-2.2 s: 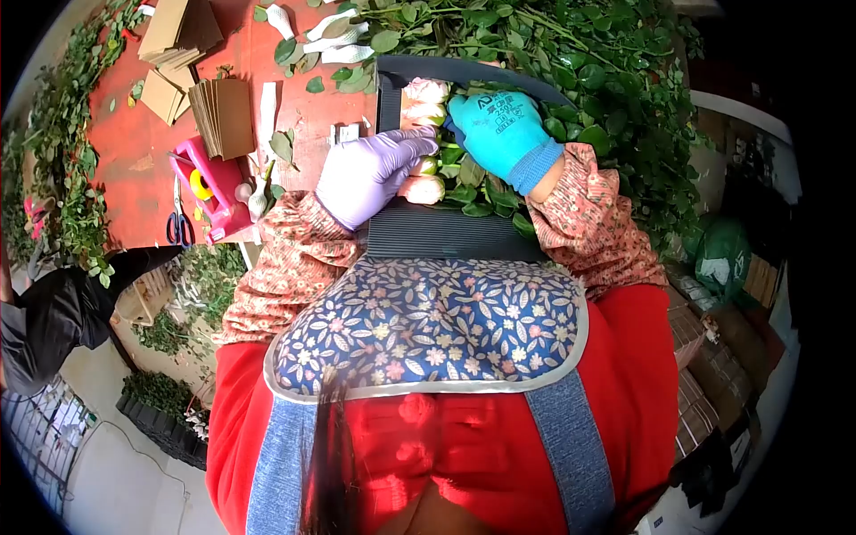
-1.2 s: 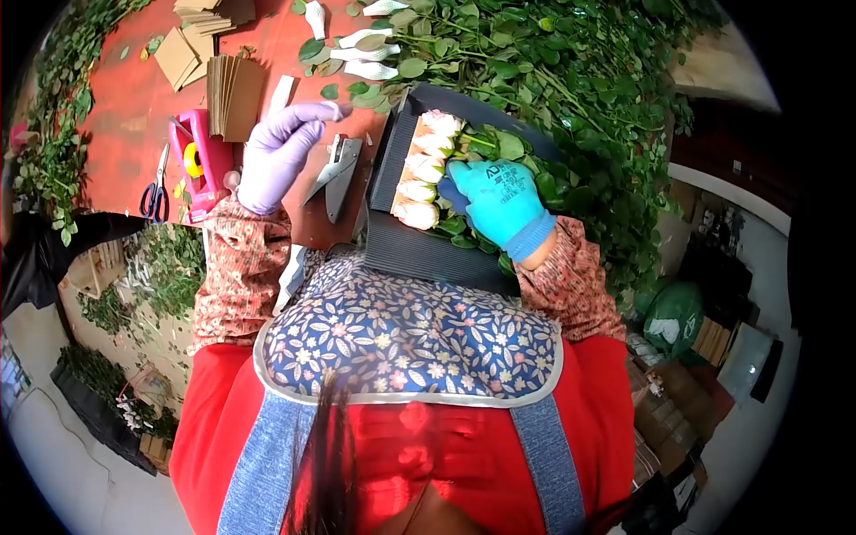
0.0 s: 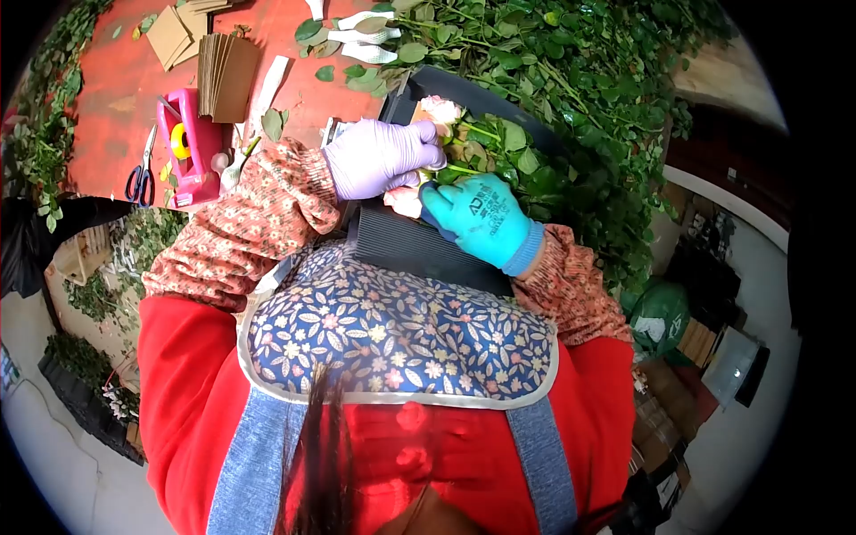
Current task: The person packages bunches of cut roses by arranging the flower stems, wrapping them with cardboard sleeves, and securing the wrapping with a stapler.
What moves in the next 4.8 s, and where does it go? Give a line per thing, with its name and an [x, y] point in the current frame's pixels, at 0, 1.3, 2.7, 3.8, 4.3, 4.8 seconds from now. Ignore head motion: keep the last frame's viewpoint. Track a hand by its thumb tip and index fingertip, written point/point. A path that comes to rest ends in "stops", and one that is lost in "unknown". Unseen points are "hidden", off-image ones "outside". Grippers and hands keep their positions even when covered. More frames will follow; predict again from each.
bunch of pink roses: [452, 156] [446, 175] [486, 213] [486, 213] [486, 213] [457, 156]
brown cardboard piece: hidden hidden hidden [448, 159] [445, 162] [338, 198]
left hand: [418, 177]/[439, 163] [422, 208]/[446, 168] [285, 59]/[255, 30] [365, 136]/[356, 131] [391, 170]/[379, 156] [340, 155]/[377, 142]
right hand: [439, 212]/[435, 197] [459, 153]/[465, 151] [537, 228]/[548, 193] [468, 150]/[452, 156] [463, 151]/[456, 167] [467, 198]/[459, 173]

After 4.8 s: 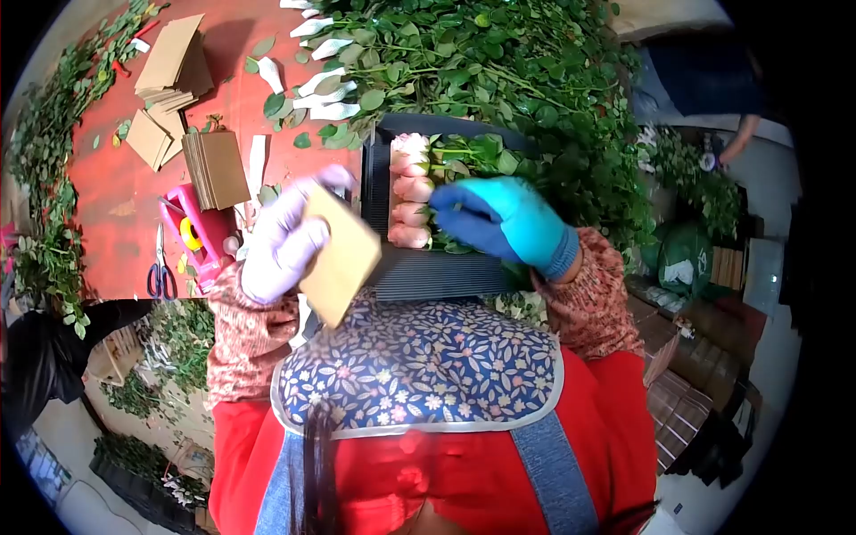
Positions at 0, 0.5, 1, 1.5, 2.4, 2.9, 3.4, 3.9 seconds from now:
bunch of pink roses: [431, 187] [426, 171] [434, 178] [426, 179] [422, 166] [452, 167] [470, 231] [470, 231]
brown cardboard piece: [337, 257] [396, 280] [412, 269] [410, 268] [416, 260] [417, 234] [421, 189] [420, 189]
left hand: [327, 222]/[356, 200] [420, 284]/[421, 233] [431, 253]/[414, 200] [432, 247]/[414, 200] [435, 240]/[419, 181] [405, 195]/[407, 163] [343, 178]/[343, 155] [428, 222]/[405, 176]
right hand: [450, 222]/[438, 202] [432, 199]/[430, 180] [433, 193]/[441, 175] [444, 181]/[446, 179] [435, 167]/[434, 154] [465, 254]/[464, 251] [441, 162]/[434, 187] [432, 162]/[446, 200]

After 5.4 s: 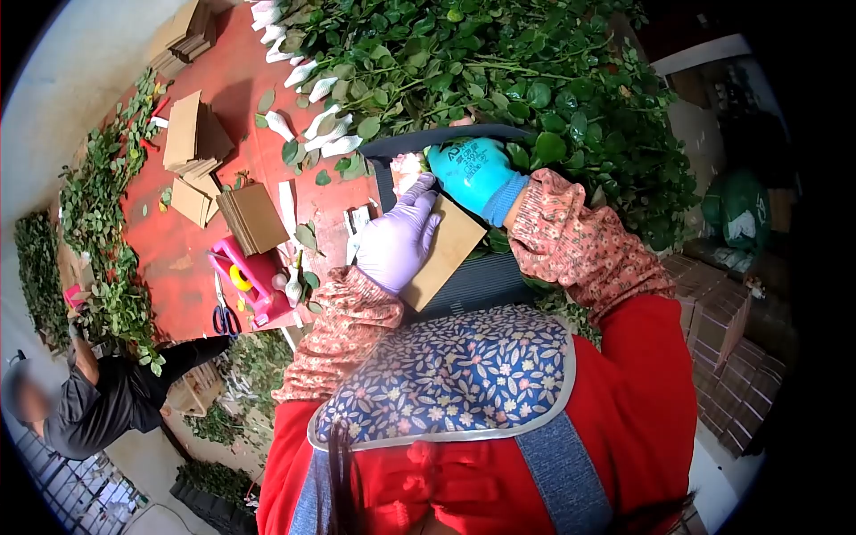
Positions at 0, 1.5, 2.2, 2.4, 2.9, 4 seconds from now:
bunch of pink roses: [417, 171] hidden [424, 197] [424, 197] [424, 197] hidden
black corrugated wrapping sleeve: [475, 281] [475, 281] [462, 274] [479, 273] [488, 268] [452, 256]
brown cardboard piece: [444, 246] [426, 209] [435, 190] [429, 190] [454, 182] [443, 182]
left hand: [437, 215]/[435, 197] [384, 192]/[374, 171] [374, 284]/[374, 286] [389, 286]/[390, 289] [390, 286]/[390, 288] [435, 204]/[428, 169]
right hand: [448, 160]/[446, 154] [438, 204]/[443, 220] [476, 180]/[476, 198] [470, 176]/[467, 187] [514, 195]/[501, 185] [473, 233]/[485, 198]

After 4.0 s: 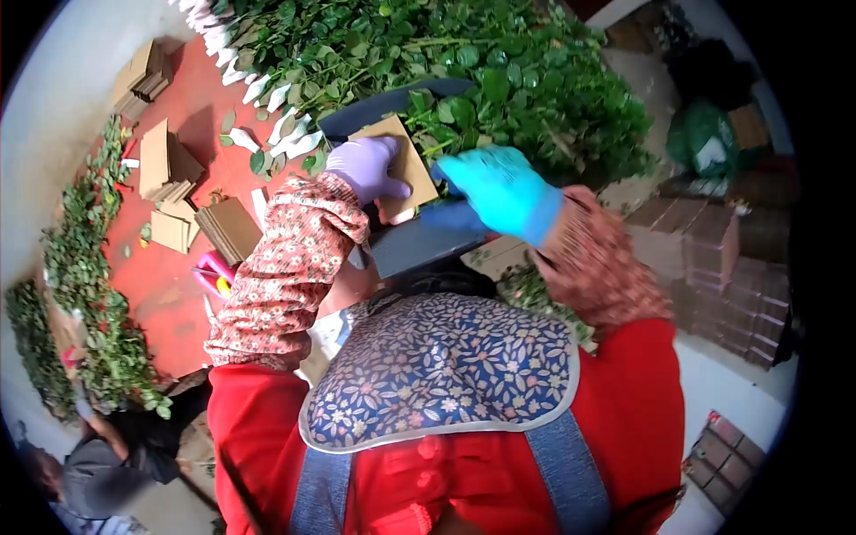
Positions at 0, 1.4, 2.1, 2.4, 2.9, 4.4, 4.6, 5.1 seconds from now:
black corrugated wrapping sleeve: [425, 241] [416, 217] [398, 216] [430, 207] [422, 188] [372, 199] [379, 193] [378, 184]
brown cardboard piece: [404, 167] [384, 165] [384, 165] [384, 165] [370, 161] hidden hidden hidden
left hand: [401, 191]/[390, 158] [399, 262]/[361, 251] [321, 231]/[311, 233] [417, 226]/[393, 199] [407, 220]/[373, 156] [329, 207]/[336, 206] [332, 200]/[320, 214] [349, 207]/[340, 221]
right hand: [441, 214]/[448, 176] [430, 197]/[441, 173] [405, 196]/[418, 173] [415, 178]/[429, 161] [378, 136]/[379, 113] [410, 181]/[407, 174] [409, 186]/[408, 180] [408, 188]/[410, 185]

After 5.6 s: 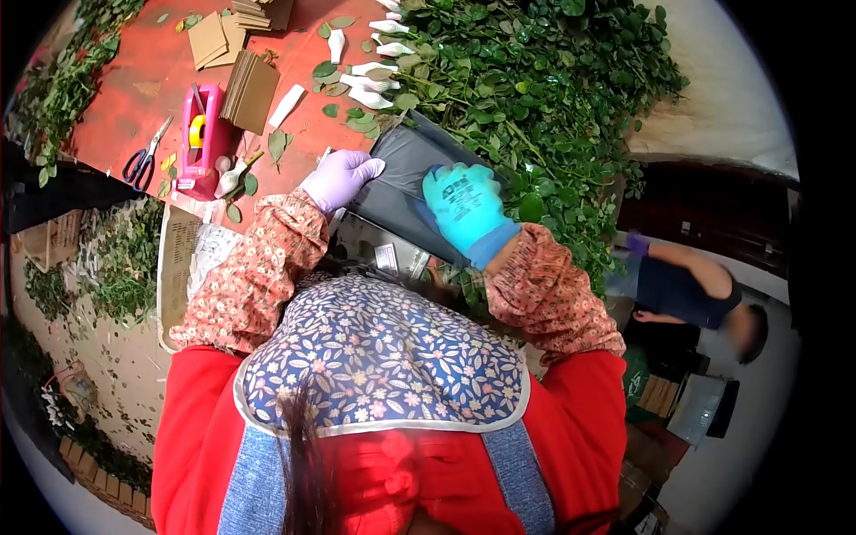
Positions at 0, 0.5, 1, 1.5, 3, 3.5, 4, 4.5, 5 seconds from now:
black corrugated wrapping sleeve: [415, 181] [427, 174] [432, 177] [435, 185] [440, 188] [441, 188] [441, 190] [441, 189] [440, 179]
silver plier stapler: [337, 182] [337, 182] hidden hidden [342, 157] [367, 132] [367, 159] stops
left hand: [385, 166]/[379, 178] [363, 140]/[358, 145] [388, 166]/[364, 164] [388, 159]/[379, 169] [323, 195]/[340, 168] [332, 154]/[361, 132] [332, 175]/[367, 159] [348, 174]/[358, 160] [333, 167]/[335, 155]
right hand: [446, 194]/[450, 185] [381, 225]/[413, 165] [389, 220]/[412, 167] [393, 220]/[423, 166] [408, 217]/[414, 171] [397, 226]/[417, 171] [409, 221]/[417, 178] [415, 214]/[419, 174] [481, 214]/[496, 188]

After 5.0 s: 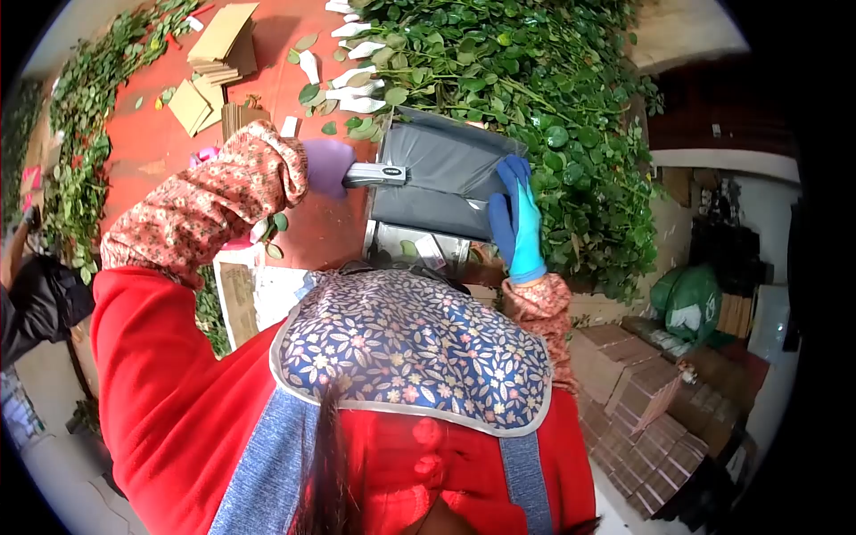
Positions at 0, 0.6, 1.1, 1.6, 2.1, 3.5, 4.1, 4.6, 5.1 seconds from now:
black corrugated wrapping sleeve: [444, 174] [441, 171] [459, 168] [462, 164] [454, 164] [463, 237] [469, 190] [461, 193] [469, 201]
silver plier stapler: [374, 174] [343, 218] [377, 210] [390, 199] [355, 179] [364, 182] [436, 149] [423, 148] [472, 163]
left hand: [340, 194]/[339, 181] [310, 219]/[330, 189] [350, 213]/[359, 181] [368, 176]/[367, 171] [326, 163]/[348, 138] [354, 204]/[366, 203] [447, 173]/[452, 166] [435, 173]/[438, 164] [466, 194]/[472, 185]
right hand: [496, 196]/[503, 166] [499, 190]/[499, 164] [513, 186]/[511, 162] [515, 178]/[514, 158] [520, 180]/[518, 160] [523, 254]/[530, 227] [560, 154]/[549, 117] [534, 205]/[528, 196] [545, 212]/[539, 196]

